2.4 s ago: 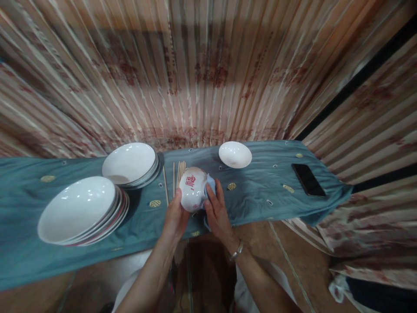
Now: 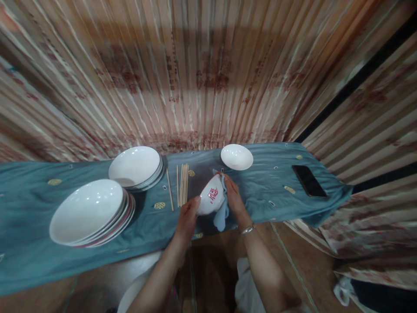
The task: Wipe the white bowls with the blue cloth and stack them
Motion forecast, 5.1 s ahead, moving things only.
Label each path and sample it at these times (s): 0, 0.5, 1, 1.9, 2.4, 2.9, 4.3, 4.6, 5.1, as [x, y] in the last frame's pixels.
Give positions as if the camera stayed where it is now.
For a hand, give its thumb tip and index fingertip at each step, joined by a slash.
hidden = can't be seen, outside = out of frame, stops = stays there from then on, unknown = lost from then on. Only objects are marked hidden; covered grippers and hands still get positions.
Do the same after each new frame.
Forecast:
white bowl with red character: [210, 195] [208, 193] [215, 195] [208, 192] [205, 194] [195, 200] [201, 191] [203, 199] [203, 197]
blue cloth: [222, 213] [220, 209] [226, 213] [222, 210] [218, 210] [199, 190] [214, 216] [215, 224] [216, 207]
left hand: [201, 197]/[206, 202] [197, 194]/[202, 197] [204, 197]/[210, 200] [196, 192]/[197, 195] [200, 191]/[201, 204] [193, 191]/[197, 199] [185, 188]/[194, 182] [186, 197]/[197, 189] [191, 195]/[201, 186]
right hand: [224, 176]/[216, 174] [222, 178]/[214, 178] [230, 180]/[220, 181] [224, 176]/[216, 176] [213, 180]/[208, 167] [198, 191]/[194, 173] [221, 180]/[213, 176] [226, 193]/[224, 181] [213, 207]/[225, 185]

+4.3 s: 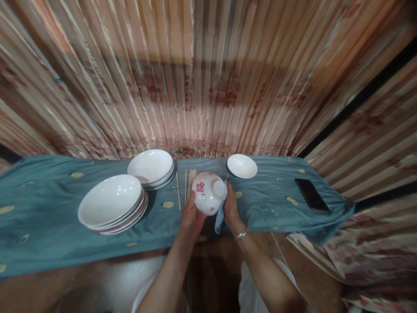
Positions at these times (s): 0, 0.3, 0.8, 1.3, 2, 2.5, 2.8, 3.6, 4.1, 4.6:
white bowl with red character: [209, 192] [211, 199] [211, 198] [216, 195] [221, 190] [224, 199] [222, 203] [224, 197] [223, 191] [216, 185]
blue cloth: [220, 218] [220, 225] [222, 207] [221, 211] [217, 207] [224, 213] [230, 221] [231, 216] stops
left hand: [196, 188]/[204, 183] [196, 196]/[205, 190] [201, 195]/[209, 188] [209, 195]/[217, 193] [220, 197]/[217, 197] [223, 196]/[222, 205] [224, 194]/[222, 201] [215, 191]/[217, 198] [206, 185]/[212, 184] [200, 183]/[209, 177]
right hand: [228, 184]/[220, 180] [233, 195]/[230, 186] [221, 207]/[232, 188] [217, 214]/[227, 194] [213, 216]/[216, 195] [224, 202]/[220, 185] [225, 190]/[218, 178] [234, 182]/[225, 186] [237, 184]/[226, 183] unknown

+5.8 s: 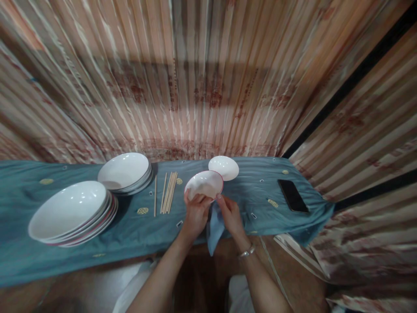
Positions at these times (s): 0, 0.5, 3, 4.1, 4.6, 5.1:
white bowl with red character: [204, 187] [217, 179] [224, 167] stops
blue cloth: [215, 226] [221, 217] [216, 208] [122, 239] [109, 245] [144, 220]
white bowl: [68, 210] [68, 210] [68, 210] [69, 212] [56, 214] [128, 203]
left hand: [207, 203]/[215, 201] [218, 195]/[212, 177] [203, 183]/[195, 174] [45, 227]/[46, 218] unknown
right hand: [217, 195]/[218, 208] [229, 189]/[226, 195] [215, 177]/[212, 189] [96, 217]/[106, 194] [86, 223]/[96, 195] unknown

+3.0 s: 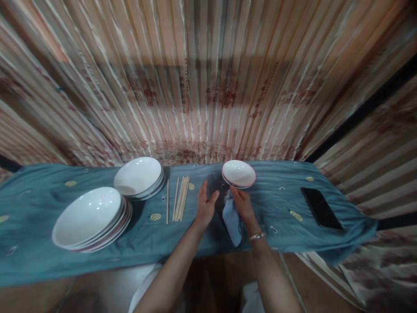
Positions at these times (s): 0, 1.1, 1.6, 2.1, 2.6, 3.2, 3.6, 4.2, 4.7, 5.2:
blue cloth: [231, 219] [136, 248] [123, 255] [157, 231] [190, 207] [196, 213] [191, 215] [201, 201] [202, 214] [196, 231]
white bowl: [87, 217] [84, 219] [71, 224] [139, 218] [188, 216] [194, 214] [195, 214] [200, 214] stops
left hand: [217, 190]/[208, 180] [66, 233]/[69, 222] unknown
right hand: [230, 186]/[226, 197] [112, 225]/[121, 201] [102, 231]/[112, 202] unknown

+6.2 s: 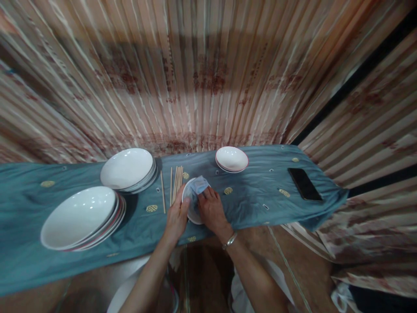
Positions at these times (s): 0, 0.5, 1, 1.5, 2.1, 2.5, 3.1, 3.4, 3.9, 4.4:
blue cloth: [197, 189] [197, 193] [198, 194] [198, 194] [193, 196] [195, 191] [199, 187] [200, 189] [200, 197] [198, 195]
right hand: [199, 201]/[195, 193] [200, 204]/[196, 196] [200, 207]/[196, 201] [199, 208]/[196, 206] [193, 212]/[184, 209] [191, 204]/[182, 196] [197, 201]/[193, 187] [202, 201]/[198, 192] [201, 210]/[197, 209] [194, 206]/[187, 206]

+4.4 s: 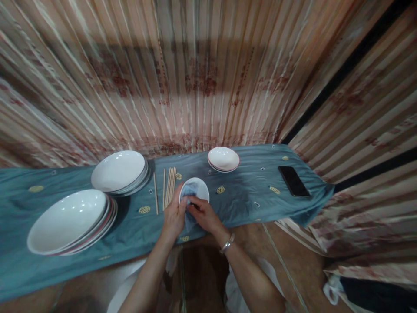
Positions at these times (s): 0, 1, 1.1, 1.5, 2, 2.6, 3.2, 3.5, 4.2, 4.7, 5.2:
blue cloth: [190, 195] [194, 190] [195, 192] [194, 197] [190, 197] [194, 190] [197, 185] [197, 191] [192, 202] [192, 194] [190, 192]
right hand: [185, 206]/[179, 206] [197, 201]/[192, 192] [198, 202]/[193, 194] [196, 211]/[190, 207] [189, 215]/[179, 208] [188, 203]/[184, 189] [195, 202]/[193, 186] [201, 203]/[196, 194] [196, 217]/[187, 215] [188, 210]/[180, 197] [193, 206]/[188, 199]

